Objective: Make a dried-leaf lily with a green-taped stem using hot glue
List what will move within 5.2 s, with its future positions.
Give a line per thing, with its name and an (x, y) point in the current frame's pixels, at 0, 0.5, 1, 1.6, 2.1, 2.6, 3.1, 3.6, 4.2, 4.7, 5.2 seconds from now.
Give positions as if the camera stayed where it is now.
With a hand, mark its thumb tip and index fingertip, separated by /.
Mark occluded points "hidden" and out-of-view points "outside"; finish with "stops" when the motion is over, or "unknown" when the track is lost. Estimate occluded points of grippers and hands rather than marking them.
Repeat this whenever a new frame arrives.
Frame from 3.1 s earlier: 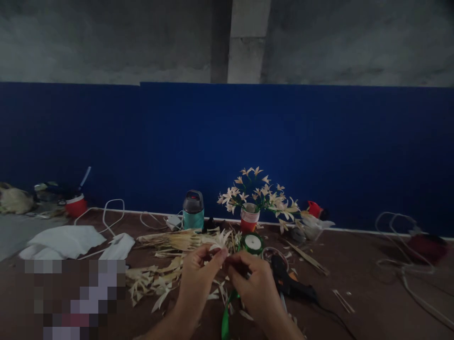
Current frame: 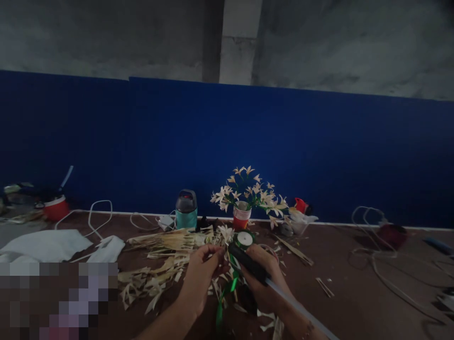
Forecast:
dried-leaf lily flower: (226, 235) (226, 235) (226, 234) (227, 234) (226, 243) (219, 230) (218, 230) (224, 226) (234, 244) (247, 260) (221, 259)
black hot glue gun: (249, 263) (249, 264) (251, 265) (253, 264) (276, 264) (273, 269) (291, 282) stops
green ribbon tape: (231, 285) (231, 285) (231, 285) (231, 285) (231, 285) (231, 285) (234, 269) (240, 239) (268, 251) (272, 246) (250, 261)
left hand: (227, 249)/(222, 254) (227, 248)/(222, 253) (227, 248)/(222, 254) (228, 249)/(224, 254) (229, 260)/(225, 266) (220, 243)/(217, 248) (219, 242)/(215, 246) (224, 239)/(221, 243) (235, 264)/(233, 267) (246, 279)/(242, 276) (215, 283)/(211, 280)
right hand: (242, 263)/(247, 270) (246, 267)/(251, 275) (245, 265)/(251, 275) (245, 266)/(245, 265) (268, 280)/(269, 281) (292, 282)/(275, 262) (233, 248)/(230, 247) (243, 223)/(241, 223) (263, 224)/(263, 225) (264, 224)/(265, 228) unknown

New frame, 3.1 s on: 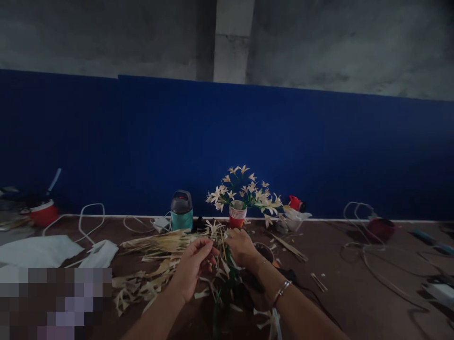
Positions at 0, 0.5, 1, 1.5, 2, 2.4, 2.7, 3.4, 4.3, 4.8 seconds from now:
dried-leaf lily flower: (214, 230) (219, 226) (230, 244) (243, 260) (217, 260) (217, 269) (218, 264) (219, 252) (219, 239) (219, 238)
green ribbon tape: (230, 269) (234, 239) (262, 250) (266, 245) (244, 261) (227, 274) (227, 270) (229, 272) (228, 280) (230, 281)
left hand: (214, 243)/(211, 246) (220, 239)/(216, 243) (231, 264)/(228, 267) (242, 279)/(238, 275) (210, 285)/(206, 281) (207, 287)/(207, 286) unknown
right hand: (229, 247)/(226, 246) (238, 222)/(237, 222) (258, 223)/(258, 224) (259, 223)/(261, 227) unknown

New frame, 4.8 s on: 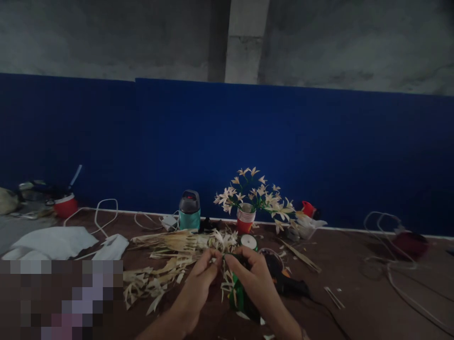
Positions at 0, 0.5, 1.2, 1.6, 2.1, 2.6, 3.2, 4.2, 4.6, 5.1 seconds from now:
dried-leaf lily flower: (226, 242) (228, 244) (229, 248) (229, 250) (232, 251) (234, 252) (231, 253) (224, 252) (224, 248) (222, 247)
left hand: (226, 259)/(220, 266) (227, 262)/(223, 267) (225, 260)/(219, 272) (226, 262)/(219, 273) (226, 262)/(221, 270) (221, 263)/(220, 260) (218, 271)/(228, 261) (228, 261)/(223, 266) (226, 257)/(222, 266) (220, 259)/(217, 265)
right hand: (227, 255)/(230, 265) (226, 257)/(229, 263) (225, 260)/(228, 259) (228, 262)/(229, 258) (226, 261)/(232, 264) (228, 257)/(232, 261) (225, 261)/(227, 261) (227, 261)/(232, 265) (229, 259)/(234, 259) (238, 252)/(238, 248)

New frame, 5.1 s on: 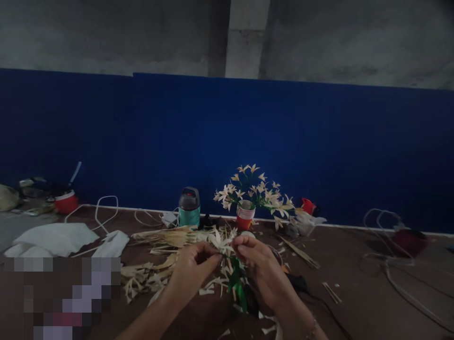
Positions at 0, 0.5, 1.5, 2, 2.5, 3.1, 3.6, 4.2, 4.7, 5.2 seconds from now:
dried-leaf lily flower: (221, 244) (217, 240) (220, 246) (219, 255) (220, 255) (219, 255) (225, 258) (227, 259) (224, 250) (219, 243)
green ribbon tape: (237, 281) (236, 274) (236, 282) (226, 295) (222, 292) (220, 292) (225, 295) (225, 295) (235, 280) (236, 282)
left hand: (220, 255)/(216, 260) (218, 252)/(215, 258) (220, 260)/(215, 266) (218, 275)/(220, 276) (216, 268)/(219, 278) (198, 267)/(214, 256) (226, 271)/(227, 272) (223, 272)/(224, 278) (217, 256)/(216, 263) (222, 255)/(213, 255)
right hand: (237, 248)/(237, 245) (234, 249)/(239, 253) (246, 263)/(224, 240) (234, 271)/(224, 268) (234, 268)/(225, 266) (237, 272)/(226, 260) (238, 272)/(231, 253) (233, 276)/(229, 258) (238, 250)/(235, 239) (230, 255)/(233, 274)

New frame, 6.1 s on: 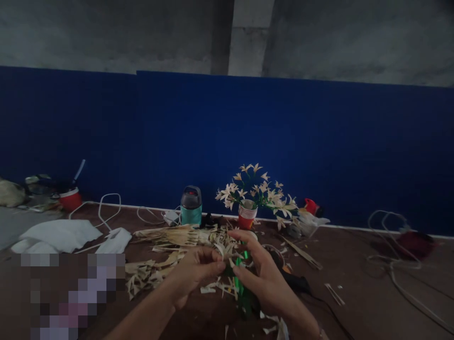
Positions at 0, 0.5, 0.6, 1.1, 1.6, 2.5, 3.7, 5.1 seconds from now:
dried-leaf lily flower: (225, 251) (223, 246) (222, 245) (225, 251) (226, 255) (229, 269) (230, 259) (224, 259)
green ribbon tape: (240, 283) (240, 287) (240, 287) (240, 286) (240, 287) (234, 305) (220, 288) (214, 289)
left hand: (228, 264)/(219, 266) (226, 254)/(220, 256) (226, 253)/(221, 256) (226, 262)/(219, 261) (226, 267)/(219, 265) (230, 292)/(228, 280) (230, 262)/(225, 262) (224, 260)/(220, 262)
right hand: (239, 267)/(233, 236) (233, 260)/(232, 261) (233, 260)/(231, 261) (237, 266)/(235, 269) (230, 270)/(234, 268) (234, 282)/(222, 256) (239, 264)/(235, 256) (233, 259)/(226, 257)

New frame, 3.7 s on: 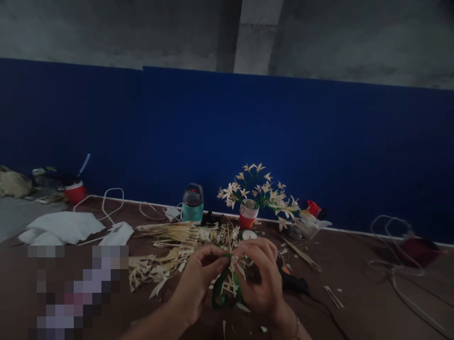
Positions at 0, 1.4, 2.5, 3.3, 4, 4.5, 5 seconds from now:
green ribbon tape: (220, 285) (214, 286) (223, 294) (221, 285) (219, 285) (223, 286) (215, 284)
left hand: (231, 260)/(225, 260) (225, 258)/(220, 260) (229, 264)/(237, 267) (229, 257)/(225, 257) (228, 261)/(227, 254) (231, 261)/(228, 261) unknown
right hand: (239, 262)/(235, 254) (234, 257)/(226, 255) (237, 265)/(235, 271) (240, 261)/(233, 261) (239, 259)/(236, 264) (238, 258)/(232, 265) (236, 259)/(229, 264)

